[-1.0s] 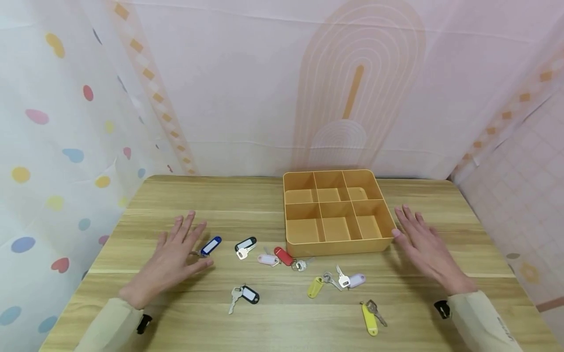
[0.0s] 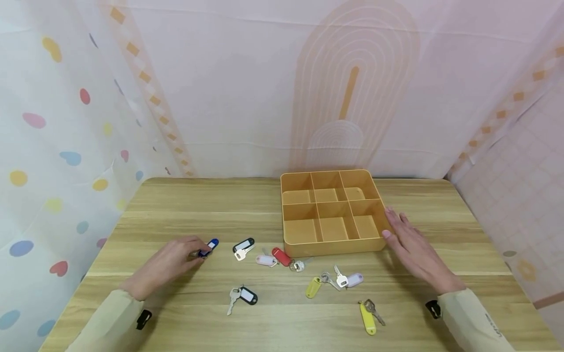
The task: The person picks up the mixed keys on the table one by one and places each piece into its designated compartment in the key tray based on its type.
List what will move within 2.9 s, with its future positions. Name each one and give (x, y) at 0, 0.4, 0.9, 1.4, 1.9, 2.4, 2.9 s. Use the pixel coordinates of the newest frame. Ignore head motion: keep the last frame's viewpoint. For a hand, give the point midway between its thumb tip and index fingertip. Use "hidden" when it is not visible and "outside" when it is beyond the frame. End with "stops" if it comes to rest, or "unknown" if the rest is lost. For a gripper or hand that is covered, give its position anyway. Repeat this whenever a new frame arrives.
key with blue tag: (209, 247) (209, 246) (210, 258) (223, 258) (246, 246) (265, 242) (279, 237)
left hand: (195, 253) (195, 256) (199, 251) (212, 248) (233, 239) (252, 232) (267, 226)

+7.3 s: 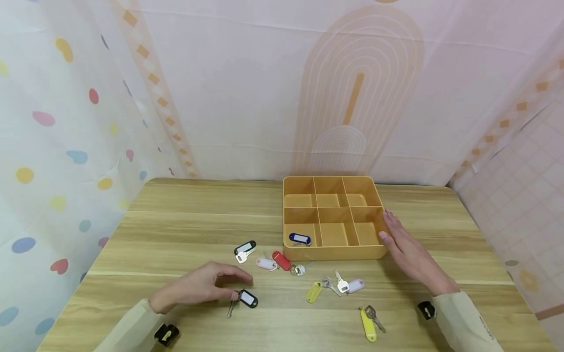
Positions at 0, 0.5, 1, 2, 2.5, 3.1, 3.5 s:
key with black tag: (244, 299) (244, 299) (242, 298) (252, 270) (269, 267) (288, 259) (304, 253)
left hand: (235, 287) (233, 291) (232, 288) (246, 266) (260, 259) (281, 250) (298, 244)

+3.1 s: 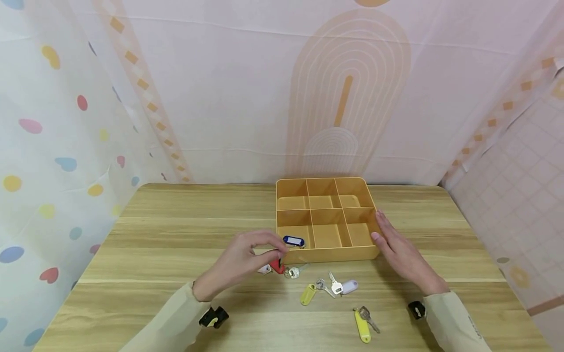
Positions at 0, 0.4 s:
key with black tag: (280, 261) (296, 255)
left hand: (273, 253) (290, 246)

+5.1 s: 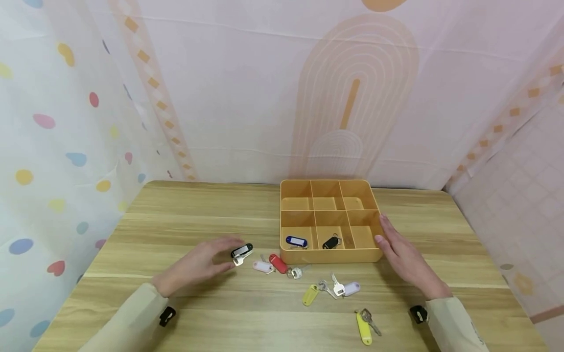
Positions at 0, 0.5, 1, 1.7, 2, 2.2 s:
key with dark tag: (241, 253) (241, 253) (241, 253) (235, 255) (233, 263) (238, 259)

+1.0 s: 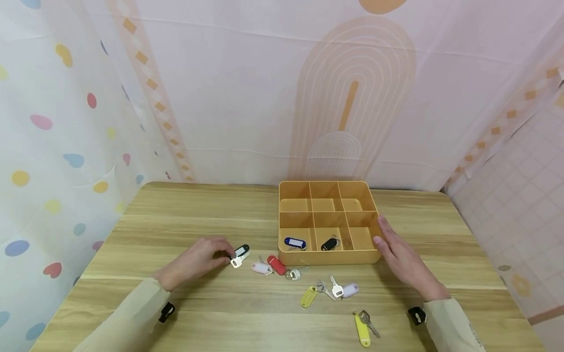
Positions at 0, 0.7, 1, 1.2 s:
key with dark tag: (240, 254) (234, 256) (231, 265) (236, 260)

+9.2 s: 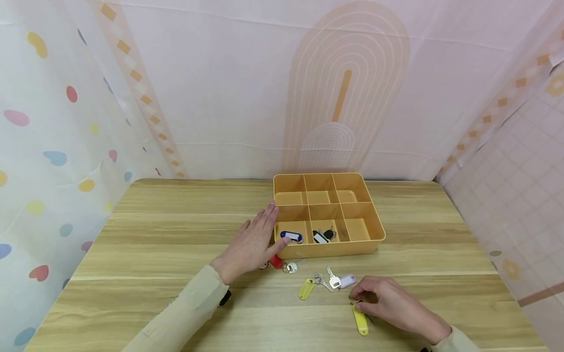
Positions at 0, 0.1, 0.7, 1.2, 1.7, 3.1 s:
key with solid yellow tag: (360, 319) (360, 319) (364, 312) (354, 291) (357, 283) (368, 236)
right hand: (338, 300) (338, 301) (342, 295) (346, 287) (349, 277) (359, 226)

